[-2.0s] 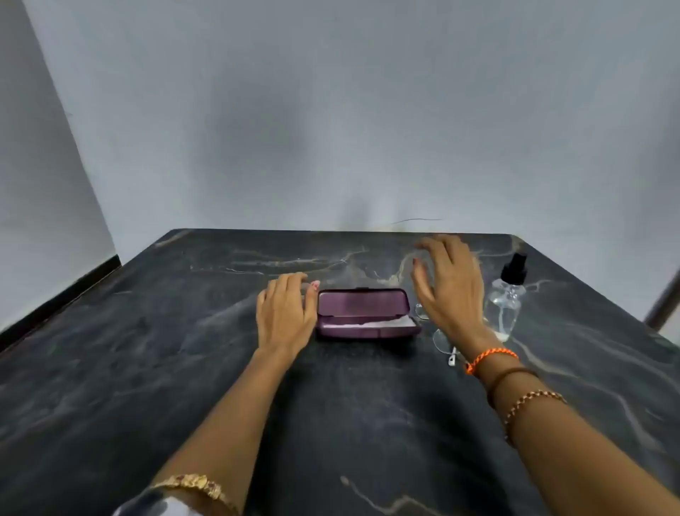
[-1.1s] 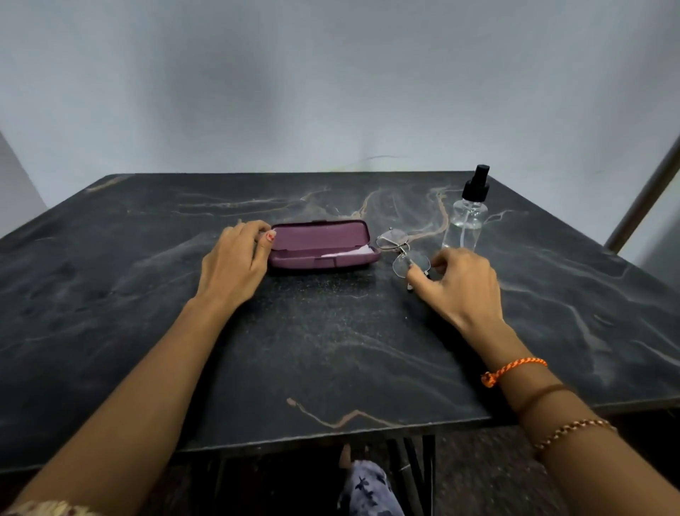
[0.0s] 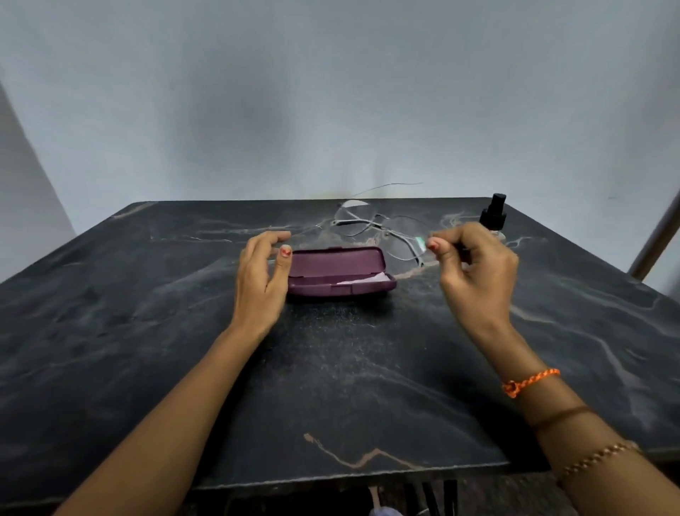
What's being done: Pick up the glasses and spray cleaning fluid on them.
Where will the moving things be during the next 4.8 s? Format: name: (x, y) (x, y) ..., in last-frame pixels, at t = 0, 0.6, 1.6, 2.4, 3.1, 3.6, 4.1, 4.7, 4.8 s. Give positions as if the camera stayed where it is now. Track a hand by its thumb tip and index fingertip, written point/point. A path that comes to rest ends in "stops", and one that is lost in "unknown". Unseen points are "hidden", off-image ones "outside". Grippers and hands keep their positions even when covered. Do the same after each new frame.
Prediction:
wire-rimmed glasses: (379, 227) (340, 229) (347, 211) (368, 208) (400, 192) (383, 217) (384, 211) (407, 196) (405, 199)
clear spray bottle with black nozzle: (492, 231) (492, 231) (492, 231) (492, 231) (492, 231) (492, 231) (492, 231) (482, 219) (475, 215)
left hand: (289, 242)/(291, 231) (282, 226)/(292, 216) (280, 222)/(293, 221) (305, 219)/(301, 205) (340, 181)/(327, 157) (341, 203)/(335, 197) (340, 197)/(334, 187) (369, 180)/(367, 172) (365, 183)/(364, 176)
right hand: (431, 234)/(430, 245) (395, 219)/(389, 221) (418, 206)/(401, 217) (439, 195)/(426, 193) (456, 194)/(450, 187) (436, 205)/(434, 192) (455, 217)/(509, 194) (452, 235)/(499, 177) (445, 233)/(491, 167)

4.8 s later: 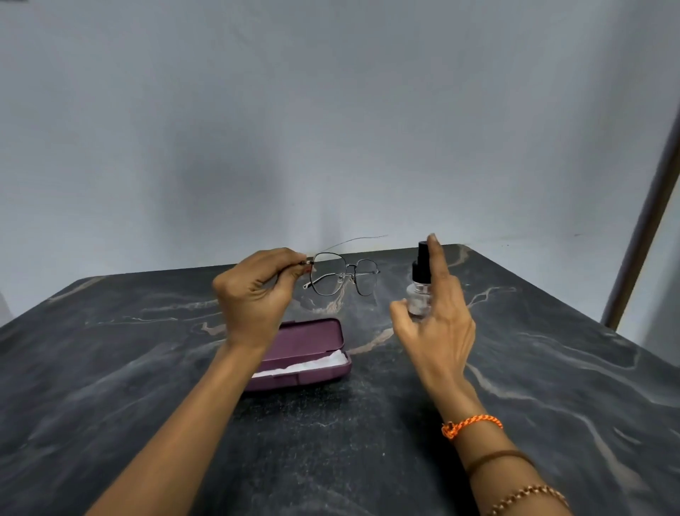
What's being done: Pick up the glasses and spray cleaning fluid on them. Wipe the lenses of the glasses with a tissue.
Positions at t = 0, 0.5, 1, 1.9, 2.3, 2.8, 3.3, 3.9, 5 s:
wire-rimmed glasses: (350, 271) (342, 275) (356, 272) (339, 260) (339, 253) (339, 253) (338, 251) (329, 264) (262, 279)
clear spray bottle with black nozzle: (420, 291) (373, 306) (383, 297) (405, 301) (419, 296) (431, 309) stops
left hand: (303, 258)/(301, 251) (299, 260)/(296, 251) (316, 257)/(313, 246) (289, 254)/(280, 234) (287, 250)/(271, 227) (282, 248)/(266, 224) (281, 244)/(266, 224) (270, 256)/(253, 233) (200, 299)/(206, 289)
right hand: (400, 303)/(436, 233) (365, 309)/(373, 244) (367, 305)/(376, 243) (389, 304)/(400, 244) (393, 301)/(425, 238) (408, 307)/(457, 253) (416, 283)/(455, 251) (381, 286)/(387, 242) (297, 310)/(326, 243)

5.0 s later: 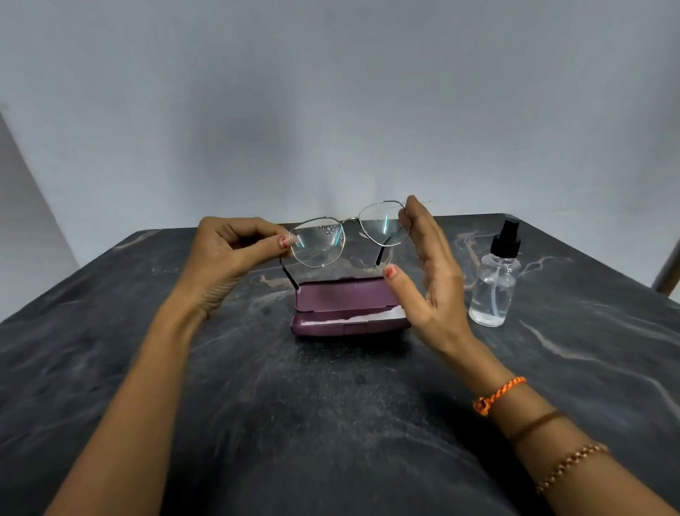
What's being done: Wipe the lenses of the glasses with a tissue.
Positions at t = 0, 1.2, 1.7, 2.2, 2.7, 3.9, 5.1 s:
wire-rimmed glasses: (351, 229) (326, 225) (330, 228) (337, 227) (371, 236) (393, 249) (396, 249)
white tissue: (362, 318) (362, 318) (354, 321) (380, 272) (409, 245) (419, 240) (420, 251)
purple glasses case: (351, 307) (351, 307) (350, 308) (354, 311) (365, 309) stops
left hand: (296, 244)/(299, 235) (270, 236)/(267, 212) (275, 240)/(271, 214) (282, 241)/(277, 216) (315, 247)/(315, 221) (337, 262)/(344, 250) (337, 258)/(344, 254)
right hand: (383, 261)/(411, 197) (381, 322)/(395, 317) (388, 302)/(390, 308) (409, 250)/(392, 250) (440, 232)/(432, 228) (429, 231)/(429, 226) (421, 233)/(415, 230)

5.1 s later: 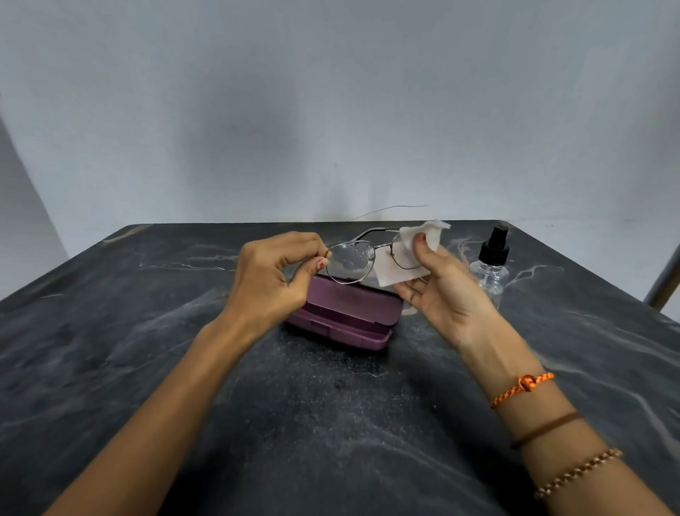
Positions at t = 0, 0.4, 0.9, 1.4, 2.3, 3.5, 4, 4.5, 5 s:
wire-rimmed glasses: (381, 252) (376, 249) (377, 246) (386, 251) (380, 245) (399, 256) (393, 252) (403, 255) (388, 248)
white tissue: (408, 255) (412, 248) (405, 248) (413, 242) (409, 248) (439, 234) (429, 240) (445, 232) (432, 253)
left hand: (321, 259)/(329, 256) (318, 258)/(326, 252) (321, 253)/(328, 244) (325, 255)/(331, 252) (316, 241)/(321, 243) (336, 255)/(338, 260) (328, 257)/(330, 255) (338, 267)/(342, 262) (323, 254)/(328, 247)
right hand: (408, 236)/(402, 234) (416, 244)/(418, 235) (403, 249)/(408, 235) (413, 237)/(409, 232) (411, 261)/(402, 239) (432, 225)/(431, 231) (427, 261)/(418, 236) (435, 232)/(428, 225) (419, 263)/(418, 246)

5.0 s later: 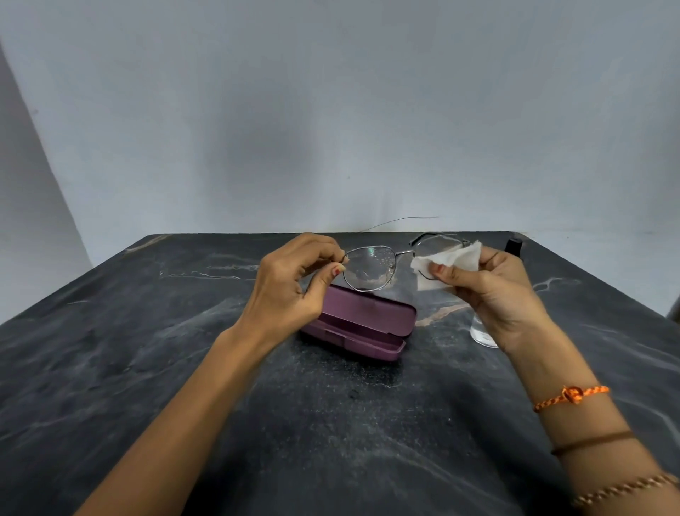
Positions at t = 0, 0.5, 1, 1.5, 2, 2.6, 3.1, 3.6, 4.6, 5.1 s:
wire-rimmed glasses: (403, 260) (412, 264) (394, 256) (378, 233) (397, 247) (407, 263) (435, 263) (414, 256) (436, 251) (442, 244)
white tissue: (446, 265) (449, 254) (441, 267) (441, 253) (410, 267) (404, 273) (400, 270) (387, 266) (396, 279) (403, 269)
left hand: (339, 264)/(344, 258) (351, 280)/(355, 278) (332, 264)/(340, 262) (327, 247)/(330, 245) (351, 262)/(354, 262) (356, 276)/(362, 273) (367, 285)/(371, 280) (348, 265)/(354, 263) (358, 279)/(369, 272) (364, 279)/(371, 276)
right hand: (433, 275)/(432, 258) (436, 258)/(435, 241) (427, 268)/(427, 259) (452, 236)/(440, 234) (421, 254)/(399, 246) (434, 245)/(371, 249) (386, 277)/(384, 256) (386, 273)/(390, 261) (401, 256)/(392, 264) (420, 247)/(391, 248)

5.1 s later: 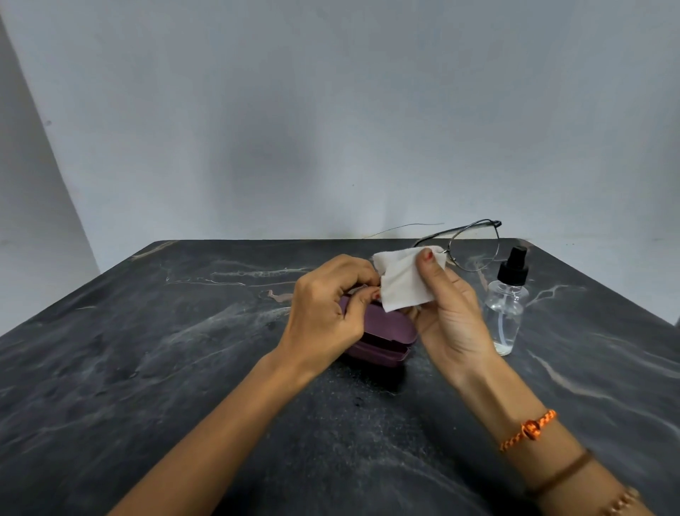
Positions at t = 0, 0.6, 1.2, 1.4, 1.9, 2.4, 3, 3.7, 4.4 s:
wire-rimmed glasses: (446, 252) (443, 260) (434, 259) (430, 255) (444, 252) (432, 252) (439, 249) (433, 252) (383, 233)
white tissue: (407, 278) (413, 294) (395, 295) (404, 296) (407, 286) (404, 293) (404, 290) (399, 294) (412, 293)
left hand: (368, 287)/(375, 284) (365, 277)/(375, 273) (357, 274)/(364, 273) (356, 267)/(364, 263) (370, 300)/(381, 297) (357, 271)/(366, 269) (356, 286)/(376, 281) (353, 268)/(363, 267) (314, 246)/(320, 238)
right hand: (424, 256)/(396, 256) (406, 271)/(404, 273) (390, 283)/(384, 271) (401, 280)/(397, 277) (413, 265)/(395, 273) (398, 276)/(390, 280) (391, 278)/(388, 270) (387, 283)/(385, 278) (397, 275)/(401, 277)

